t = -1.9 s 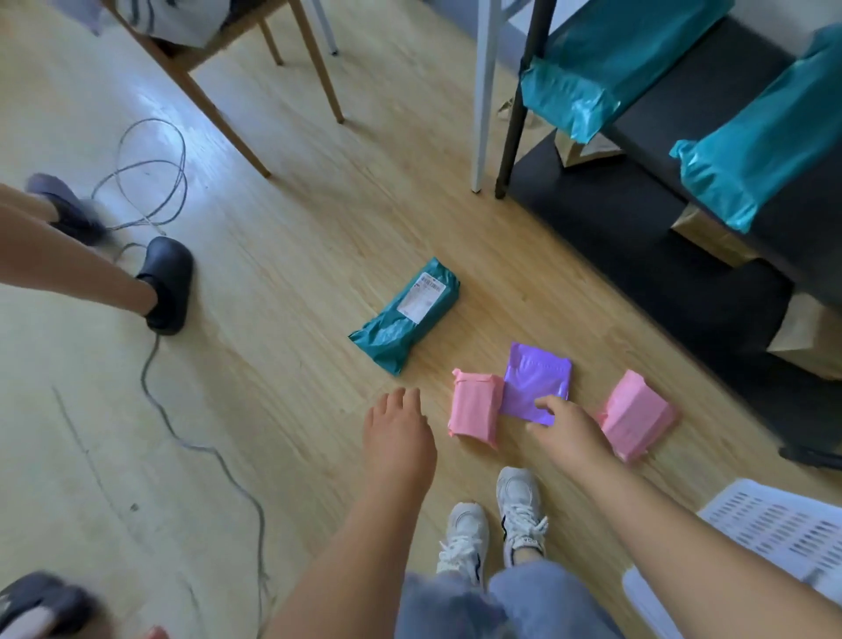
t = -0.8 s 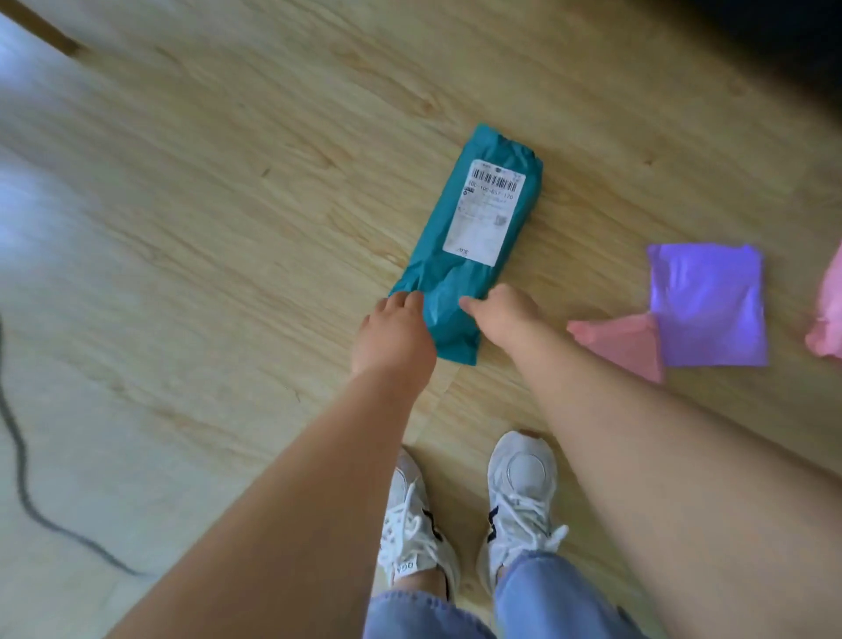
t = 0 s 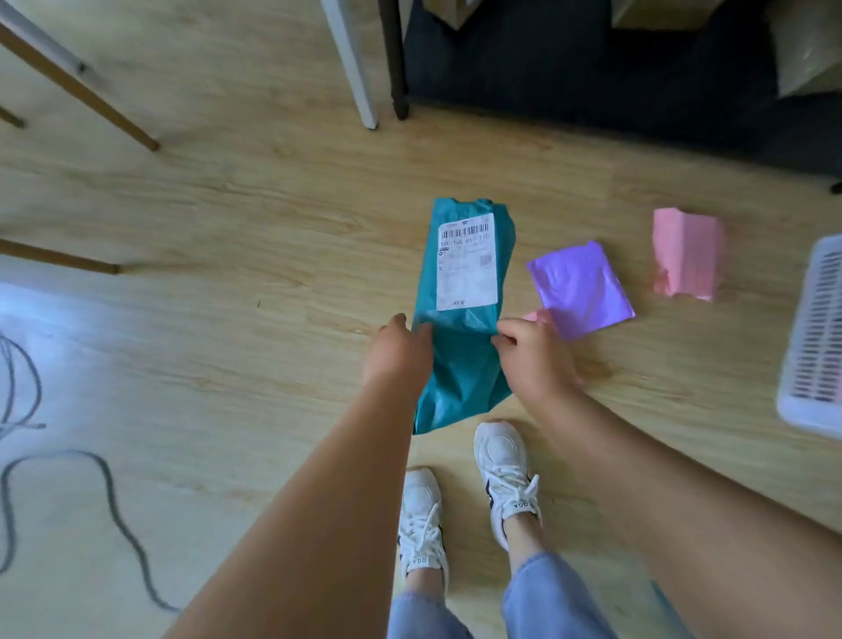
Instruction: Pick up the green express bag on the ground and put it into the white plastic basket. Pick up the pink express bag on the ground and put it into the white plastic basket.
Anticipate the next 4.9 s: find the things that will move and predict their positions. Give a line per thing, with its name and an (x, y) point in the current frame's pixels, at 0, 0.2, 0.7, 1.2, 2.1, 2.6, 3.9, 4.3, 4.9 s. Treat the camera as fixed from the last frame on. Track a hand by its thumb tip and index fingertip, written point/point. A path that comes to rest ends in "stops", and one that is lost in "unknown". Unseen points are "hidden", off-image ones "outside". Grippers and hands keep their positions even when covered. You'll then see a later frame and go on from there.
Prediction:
green express bag: (463, 312) (537, 293) outside outside outside outside outside stops
left hand: (425, 320)/(405, 313) (535, 287)/(489, 299) outside outside outside outside outside outside (725, 304)/(716, 271)
right hand: (505, 340)/(509, 356) (600, 355)/(596, 366) outside outside outside outside outside outside (769, 299)/(769, 280)

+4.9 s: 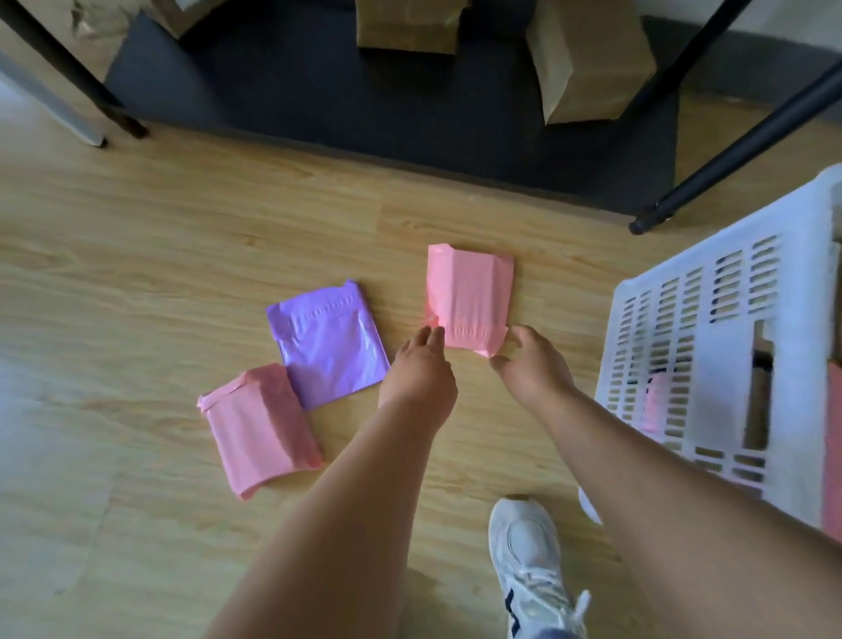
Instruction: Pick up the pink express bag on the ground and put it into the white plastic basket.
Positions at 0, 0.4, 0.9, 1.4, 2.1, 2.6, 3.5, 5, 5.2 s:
pink express bag: (468, 299) (468, 298) (494, 291) (669, 249) outside outside outside outside outside
left hand: (436, 360)/(435, 317) (445, 355)/(446, 323) (474, 311)/(474, 285) (813, 23)/(721, 116) outside outside outside outside outside
right hand: (495, 353)/(508, 328) (488, 345)/(487, 332) (523, 331)/(518, 318) (833, 208)/(816, 248) outside unknown

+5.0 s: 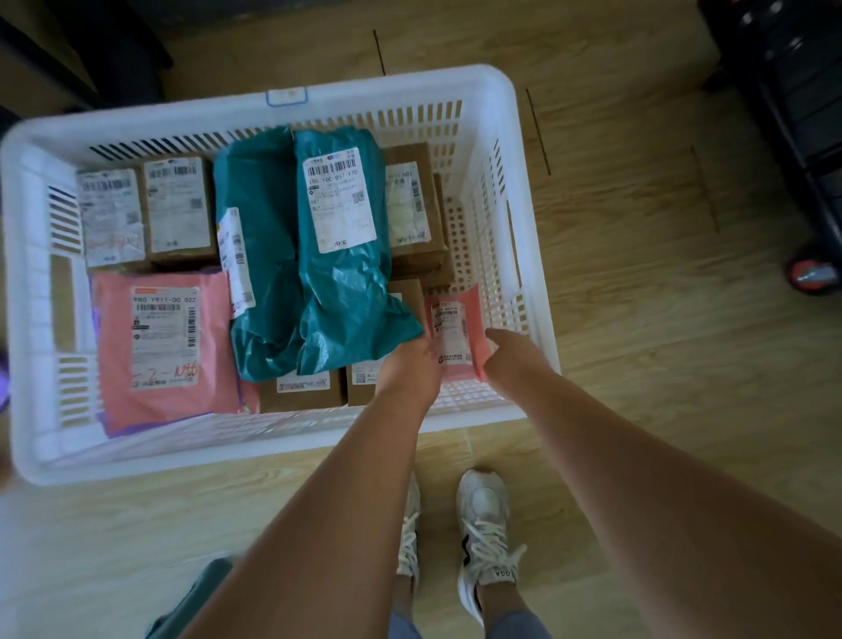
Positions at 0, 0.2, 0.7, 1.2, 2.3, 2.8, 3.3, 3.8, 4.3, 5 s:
pink express bag: (455, 333) (457, 353) (457, 353) hidden hidden hidden hidden hidden hidden hidden
left hand: (434, 363)/(442, 356) (402, 363)/(416, 340) (156, 426)/(166, 370) outside outside outside outside outside outside outside
right hand: (497, 358)/(482, 335) (489, 368)/(479, 345) (276, 376)/(287, 330) outside outside outside outside outside outside outside

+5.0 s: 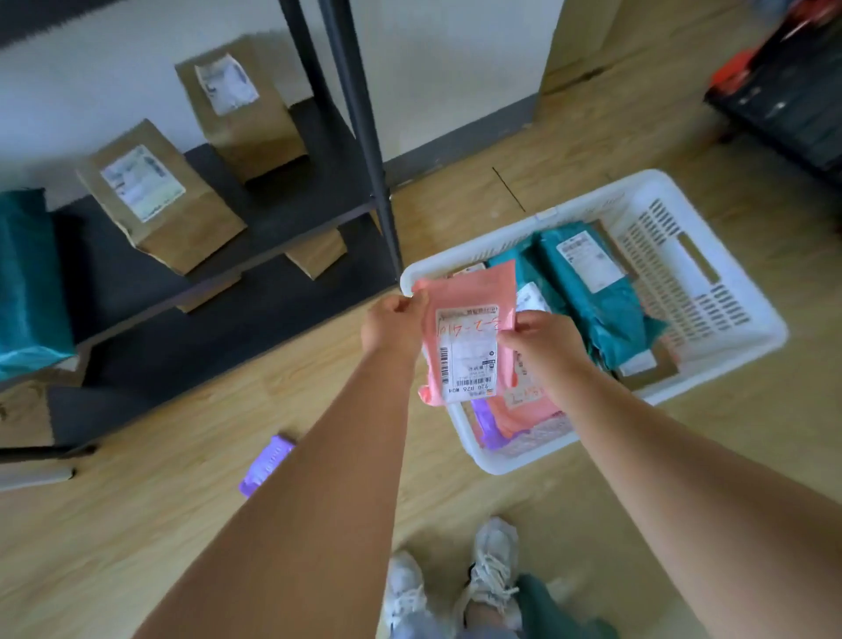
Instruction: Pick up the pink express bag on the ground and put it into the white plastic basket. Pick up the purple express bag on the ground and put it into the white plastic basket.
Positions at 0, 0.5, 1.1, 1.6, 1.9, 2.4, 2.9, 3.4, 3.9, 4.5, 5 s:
pink express bag: (467, 335) (608, 304) (729, 313) (739, 319) (708, 297) (682, 311) (683, 318) (663, 319) stops
left hand: (426, 288)/(427, 310) (577, 319)/(567, 316) (697, 294)/(703, 301) (722, 302)/(707, 269) (708, 305)/(692, 319) (683, 327)/(673, 328) (687, 336)/(685, 338) (663, 330)/(650, 318) (503, 474)/(481, 448) (287, 620)/(273, 587) (255, 557)/(245, 536)
right hand: (503, 340)/(498, 343) (643, 315)/(646, 305) (773, 317)/(793, 265) (794, 308)/(778, 317) (762, 295)/(779, 305) (731, 322)/(713, 312) (731, 332)/(706, 327) (725, 304)/(699, 299) (546, 390)/(530, 377) (337, 509)/(330, 486) (286, 488)/(282, 471)

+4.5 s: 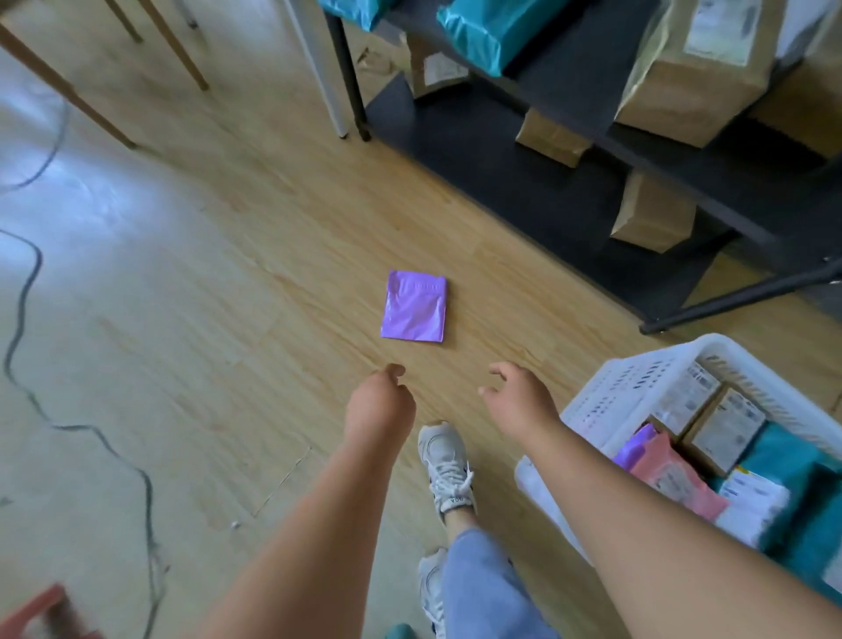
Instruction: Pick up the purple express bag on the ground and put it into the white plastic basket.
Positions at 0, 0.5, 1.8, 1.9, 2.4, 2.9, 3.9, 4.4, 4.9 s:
purple express bag: (414, 306) (414, 306) (458, 240) (469, 247) (575, 327) (688, 498) outside outside outside
left hand: (390, 388)/(397, 359) (376, 321)/(382, 302) (435, 243)/(442, 253) (454, 245)/(464, 247) (580, 327)/(589, 322) (706, 469)/(714, 460) outside outside outside
right hand: (483, 385)/(490, 366) (433, 316)/(440, 304) (501, 259)/(487, 273) (514, 272)/(501, 287) (599, 363)/(605, 359) (773, 568)/(789, 541) outside outside outside

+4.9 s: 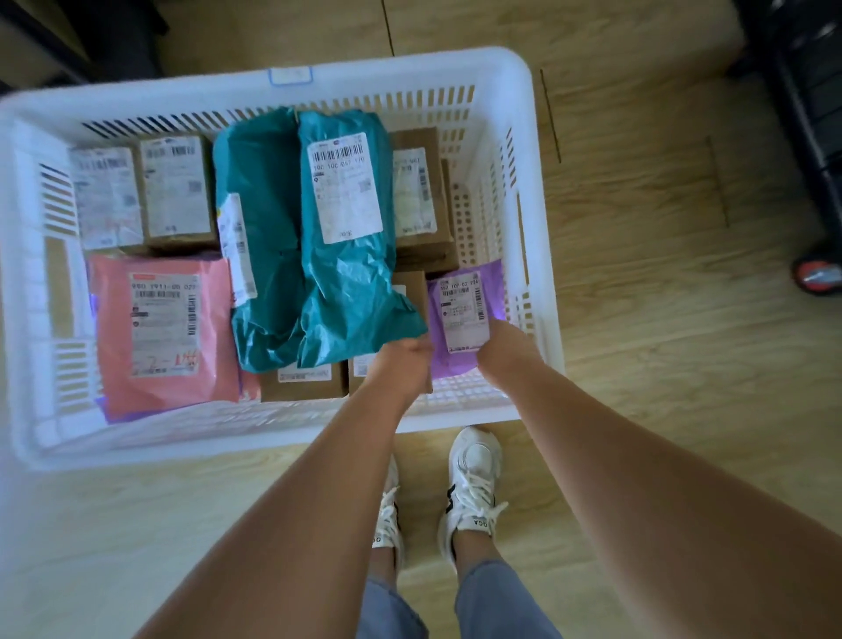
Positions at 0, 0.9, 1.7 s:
green express bag: (350, 237) (344, 239) (307, 239)
left hand: (427, 353)/(437, 345) (252, 343)/(268, 281) (120, 407)/(115, 326)
right hand: (485, 341)/(477, 335) (360, 309)/(333, 256) (242, 343)/(220, 289)

